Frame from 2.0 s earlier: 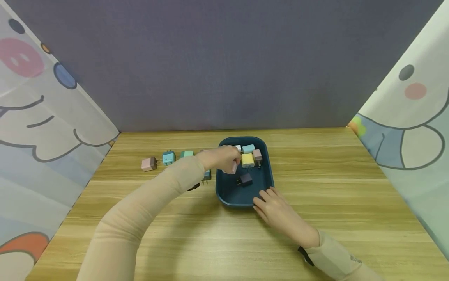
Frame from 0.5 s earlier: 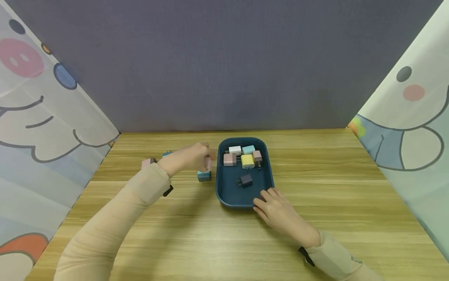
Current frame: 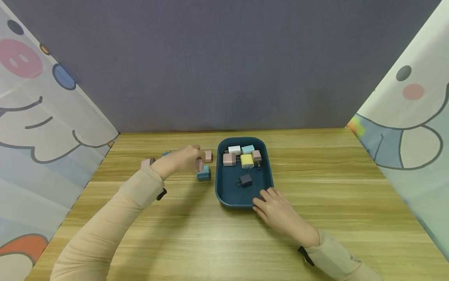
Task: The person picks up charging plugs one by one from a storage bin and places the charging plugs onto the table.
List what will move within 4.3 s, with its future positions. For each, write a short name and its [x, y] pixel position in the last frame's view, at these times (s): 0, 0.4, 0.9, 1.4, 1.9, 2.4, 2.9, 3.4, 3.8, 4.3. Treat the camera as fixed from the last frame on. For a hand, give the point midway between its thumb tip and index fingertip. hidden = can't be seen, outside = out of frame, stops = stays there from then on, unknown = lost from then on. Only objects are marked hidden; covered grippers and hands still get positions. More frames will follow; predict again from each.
pink charging plug: [200, 165] [194, 166] [190, 168] [188, 171] [188, 174] [189, 176] [189, 176] [188, 176] stops
left hand: [198, 169] [194, 171] [189, 171] [188, 174] [188, 177] [189, 177] [189, 176] [189, 177] [192, 171] [203, 165]

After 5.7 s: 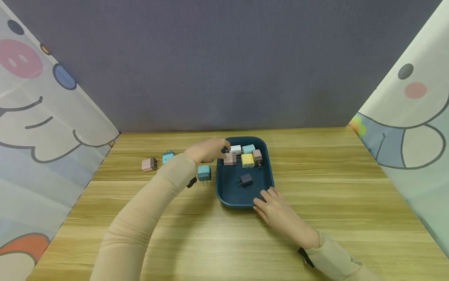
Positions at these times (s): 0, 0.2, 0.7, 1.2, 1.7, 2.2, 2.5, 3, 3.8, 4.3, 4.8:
left hand: [229, 155] [231, 155] [237, 155] [238, 155] [236, 159] stops

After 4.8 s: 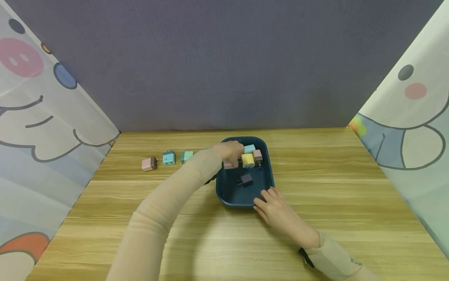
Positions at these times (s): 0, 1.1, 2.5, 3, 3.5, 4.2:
pink charging plug: [229, 165] [227, 166] [208, 163] [199, 164] [188, 163] [176, 169]
left hand: [234, 162] [234, 165] [208, 164] [200, 166] [190, 165] [176, 169]

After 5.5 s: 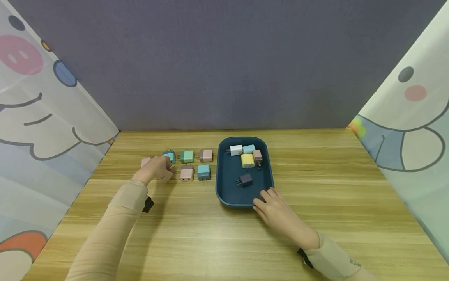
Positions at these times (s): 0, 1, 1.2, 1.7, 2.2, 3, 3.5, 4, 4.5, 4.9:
left hand: [164, 173] [165, 174] [165, 173] [169, 168] [183, 166] [215, 163] [228, 163] [241, 167] [250, 174] [253, 178]

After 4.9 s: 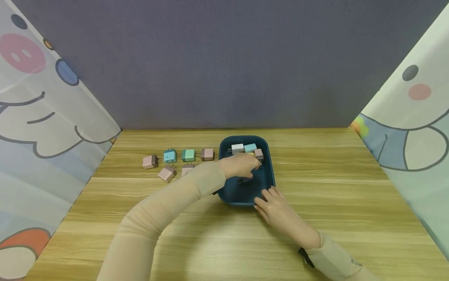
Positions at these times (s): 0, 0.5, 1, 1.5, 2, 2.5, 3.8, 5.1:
dark purple charging plug: [247, 180] [247, 180] [247, 182] [247, 182] [247, 182] [246, 180] [242, 175] [232, 165]
left hand: [254, 177] [258, 178] [257, 180] [256, 180] [255, 182] [254, 183] [249, 177] [236, 171]

